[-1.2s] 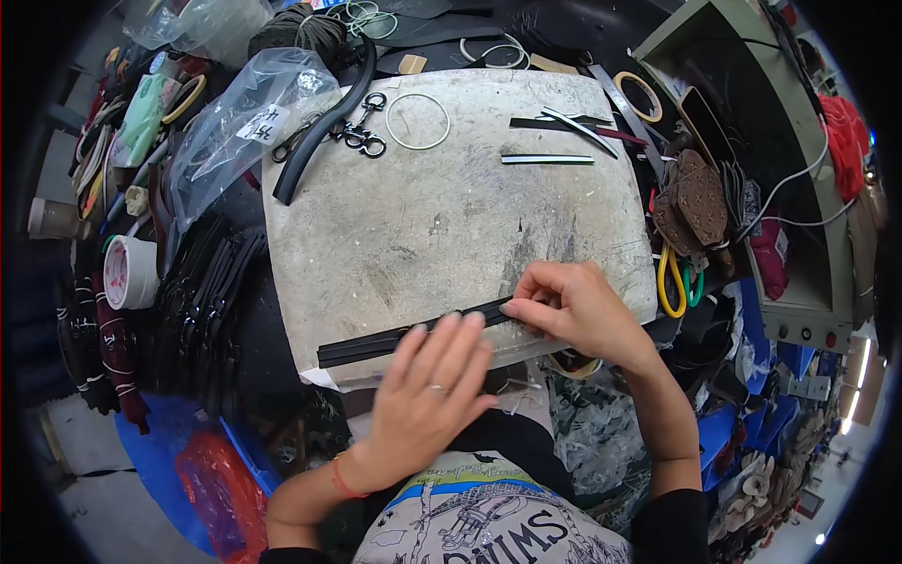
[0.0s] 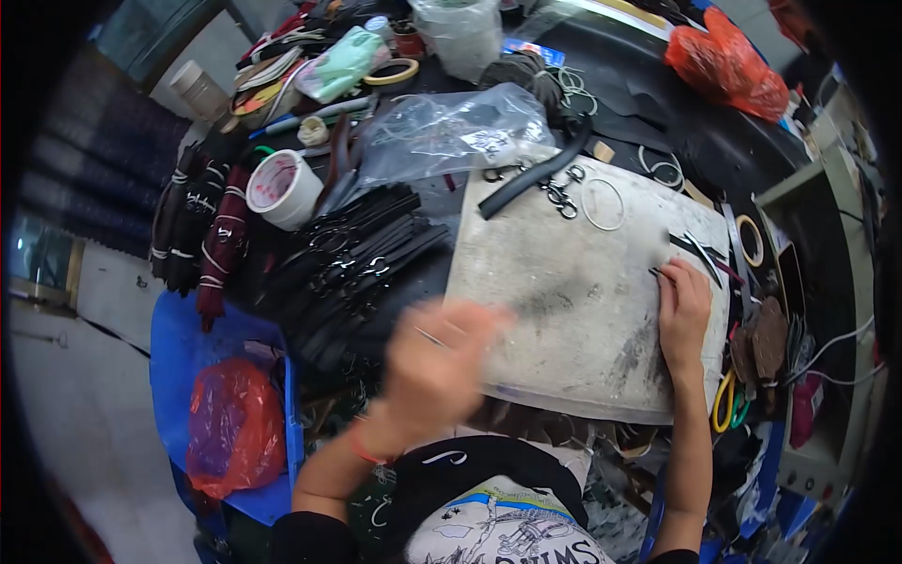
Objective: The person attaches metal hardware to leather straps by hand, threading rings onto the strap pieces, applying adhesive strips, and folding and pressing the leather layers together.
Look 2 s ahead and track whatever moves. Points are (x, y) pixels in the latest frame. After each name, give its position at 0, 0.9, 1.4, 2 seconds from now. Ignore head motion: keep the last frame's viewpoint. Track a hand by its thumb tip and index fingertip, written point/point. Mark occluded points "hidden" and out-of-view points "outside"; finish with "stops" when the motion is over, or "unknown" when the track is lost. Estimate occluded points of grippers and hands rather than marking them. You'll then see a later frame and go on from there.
short black strip with white adhesive backing: (658, 272) (571, 369) (562, 334) (641, 366)
left hand: (475, 336)/(498, 310) (562, 372)/(561, 369) (530, 323)/(529, 333) (560, 221)/(583, 207)
right hand: (664, 280)/(665, 267) (588, 380)/(585, 364) (617, 460)/(619, 428) (638, 385)/(644, 357)

